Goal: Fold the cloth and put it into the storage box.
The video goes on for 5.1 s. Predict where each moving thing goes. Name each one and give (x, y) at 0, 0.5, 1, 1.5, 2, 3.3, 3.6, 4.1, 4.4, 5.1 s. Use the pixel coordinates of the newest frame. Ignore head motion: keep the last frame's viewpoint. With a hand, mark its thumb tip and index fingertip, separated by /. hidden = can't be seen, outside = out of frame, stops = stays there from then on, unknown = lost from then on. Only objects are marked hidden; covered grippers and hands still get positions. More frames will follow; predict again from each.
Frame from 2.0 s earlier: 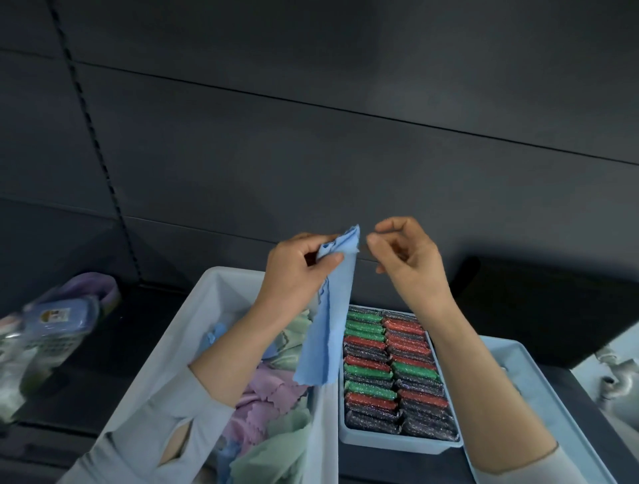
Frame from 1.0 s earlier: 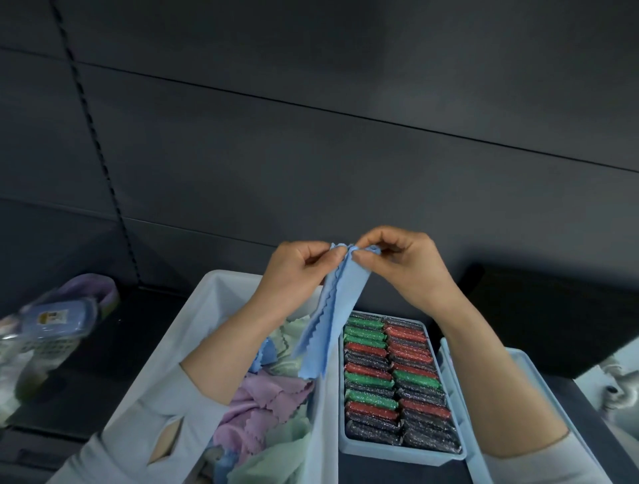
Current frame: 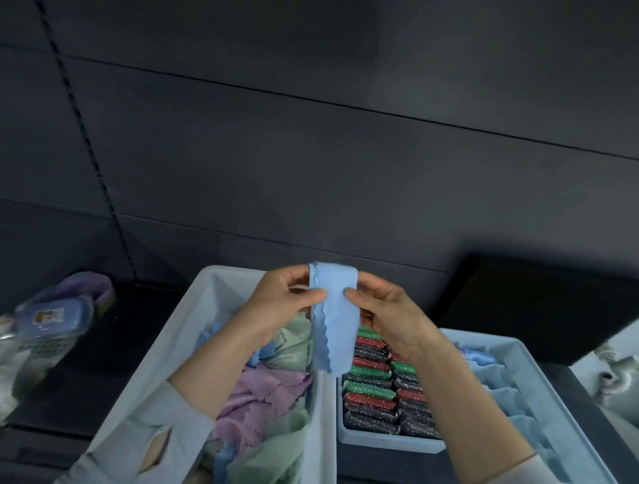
light blue cloth: (334, 314) (347, 293) (336, 278) (329, 280) (331, 274) (418, 344) (494, 383) (497, 356) (496, 356) (504, 360)
left hand: (324, 294)/(330, 279) (330, 275)/(341, 259) (326, 281)/(331, 271) (319, 280)/(323, 271) (325, 288)/(334, 271) (412, 350)/(414, 334) (475, 388)/(476, 372) (462, 364)/(473, 350) (460, 363)/(471, 349) (424, 347)/(428, 334)
right hand: (345, 294)/(335, 283) (368, 263)/(365, 278) (363, 296)/(338, 259) (342, 306)/(339, 270) (348, 286)/(340, 285) (426, 344)/(419, 337) (498, 394)/(497, 388) (519, 377)/(509, 358) (521, 382)/(512, 370) (462, 363)/(457, 349)

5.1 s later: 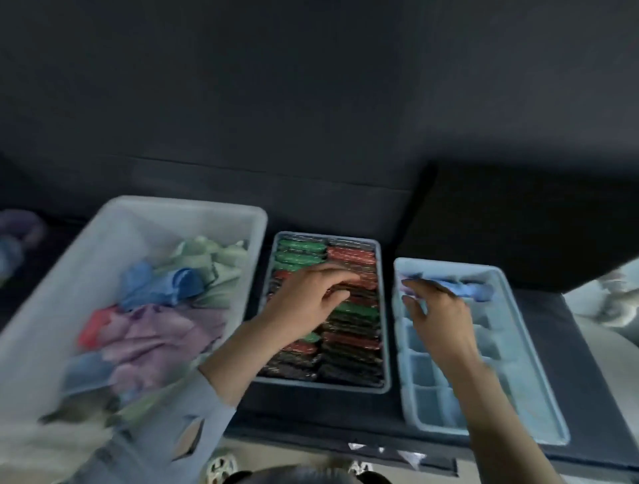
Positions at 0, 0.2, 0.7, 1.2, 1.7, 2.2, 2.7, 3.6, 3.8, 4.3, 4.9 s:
light blue cloth: (160, 284) (160, 284) (151, 288) (144, 273) (123, 238) (137, 245) (129, 245) (94, 238) (120, 236) (116, 281) (110, 251)
left hand: (347, 289)/(358, 273) (207, 306)/(217, 294) (149, 343)/(157, 334) (112, 285)/(93, 253) (90, 182)/(88, 205) (89, 202)/(75, 187) (78, 192)/(84, 183) (60, 174)/(41, 134) (71, 188)/(49, 162) (71, 185)/(66, 190) (71, 182)/(103, 171)
right hand: (409, 302)/(405, 285) (299, 305)/(293, 290) (200, 294)/(187, 268) (167, 242)/(147, 239) (163, 214)/(196, 226) (151, 176)/(132, 164) (162, 185)/(134, 167) (150, 201)/(165, 206) (148, 192)/(160, 190) (135, 193)/(143, 193) (112, 190)/(116, 171)

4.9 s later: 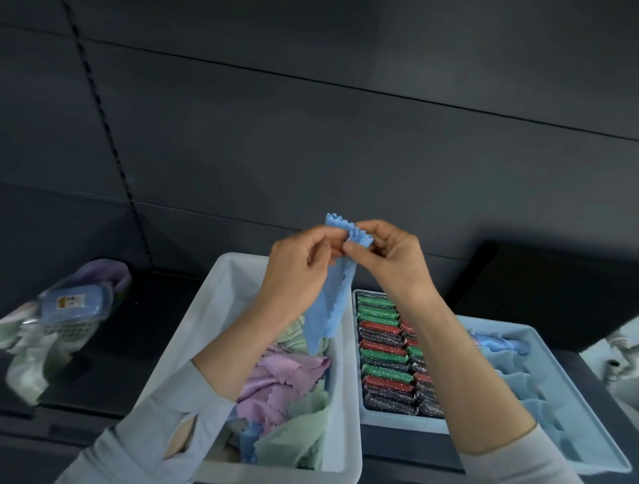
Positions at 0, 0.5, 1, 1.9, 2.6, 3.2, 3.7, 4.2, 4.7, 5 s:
light blue cloth: (334, 284) (340, 277) (344, 286) (348, 286) (331, 275) (339, 275) (384, 321) (479, 361) (480, 358) (469, 358)
left hand: (326, 238)/(345, 233) (335, 283)/(337, 269) (322, 281)/(332, 272) (332, 273)/(339, 271) (329, 279)/(320, 262) (333, 283)/(324, 264) (364, 310)/(377, 307) (471, 361)/(473, 343) (475, 374)/(470, 349) (471, 374)/(465, 351)
right hand: (345, 245)/(346, 234) (368, 222)/(364, 226) (354, 283)/(345, 278) (371, 252)/(355, 245) (347, 296)/(342, 281) (354, 284)/(362, 282) (400, 327)/(393, 316) (483, 371)/(479, 365) (490, 362)/(484, 350) (478, 364)/(474, 350)

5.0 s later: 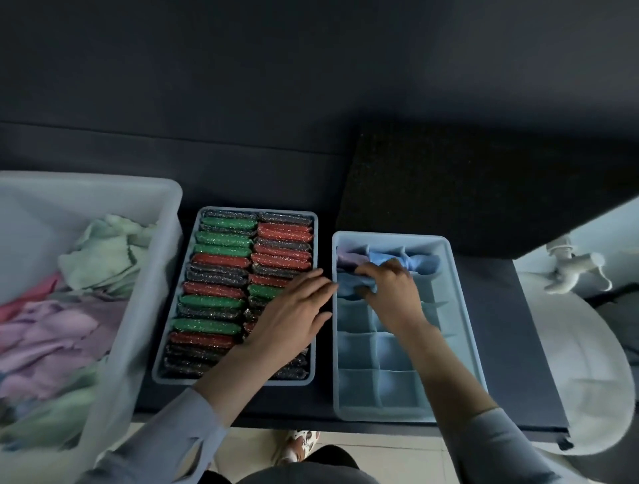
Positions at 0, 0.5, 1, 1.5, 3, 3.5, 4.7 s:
light blue cloth: (351, 283) (352, 283) (349, 284) (340, 296) stops
pink cloth: (55, 344) (55, 344) (55, 344) (55, 344) outside outside outside
left hand: (329, 314)/(333, 283) (329, 314)/(334, 283) (329, 315)/(334, 284) (234, 290)/(241, 258) outside outside outside
right hand: (359, 292)/(359, 274) (352, 289)/(351, 274) (350, 283)/(347, 267) (345, 265)/(338, 265) outside outside outside

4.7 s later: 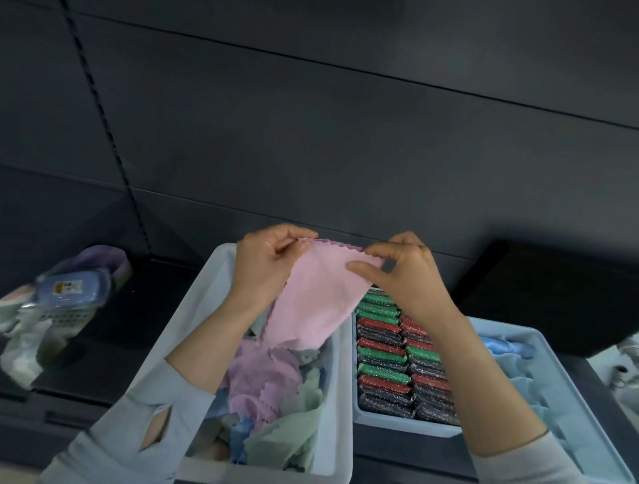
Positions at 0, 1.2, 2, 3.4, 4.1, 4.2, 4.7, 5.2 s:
pink cloth: (318, 294) (335, 304) (339, 295) (360, 274) (343, 300) (347, 284) (360, 289) (351, 269)
left hand: (306, 243)/(315, 236) (328, 254)/(322, 255) (328, 246)/(325, 244) (342, 292)/(344, 272) (333, 281)/(335, 270) (331, 276)/(333, 269) (346, 269)/(349, 259) (323, 262)/(333, 268)
right hand: (349, 266)/(359, 254) (355, 253)/(363, 259) (353, 248)/(367, 267) (369, 237)/(366, 230) (358, 283)/(350, 271) (362, 275)/(351, 270) (386, 263)/(362, 267) (360, 272)/(358, 276)

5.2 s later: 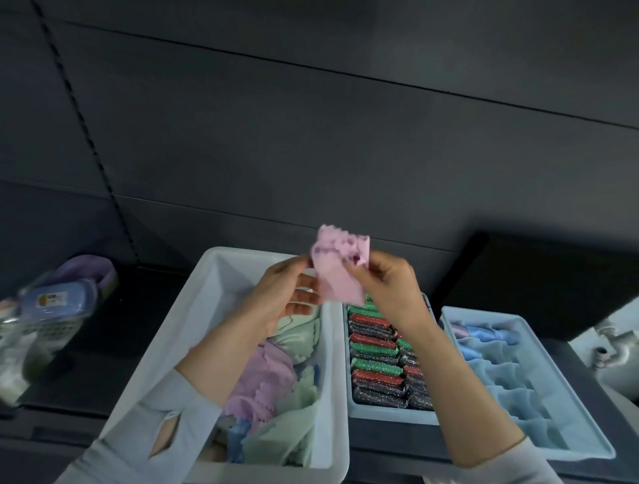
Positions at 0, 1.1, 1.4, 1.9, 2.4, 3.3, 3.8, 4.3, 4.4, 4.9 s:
pink cloth: (339, 264) (374, 325) (420, 347) (492, 382) (491, 350) (483, 354) (491, 354) stops
pink cloth: (262, 381) (262, 381) (262, 381) (262, 381) (262, 381) (262, 381) (262, 381) (250, 369) (255, 370) (303, 326)
left hand: (312, 259)/(322, 265) (363, 324)/(364, 308) (406, 344)/(413, 331) (477, 382)/(491, 366) (466, 353)/(463, 338) (462, 355)/(460, 339) (339, 338)/(342, 324) (239, 389)/(238, 386) (236, 374)/(241, 377) (253, 310)/(274, 276)
right hand: (349, 268)/(346, 271) (403, 311)/(380, 305) (430, 348)/(424, 335) (494, 384)/(482, 375) (498, 354)/(491, 346) (482, 350)/(482, 354) (413, 347)/(406, 335) (270, 393)/(264, 387) (270, 371)/(271, 372) (327, 273)/(328, 279)

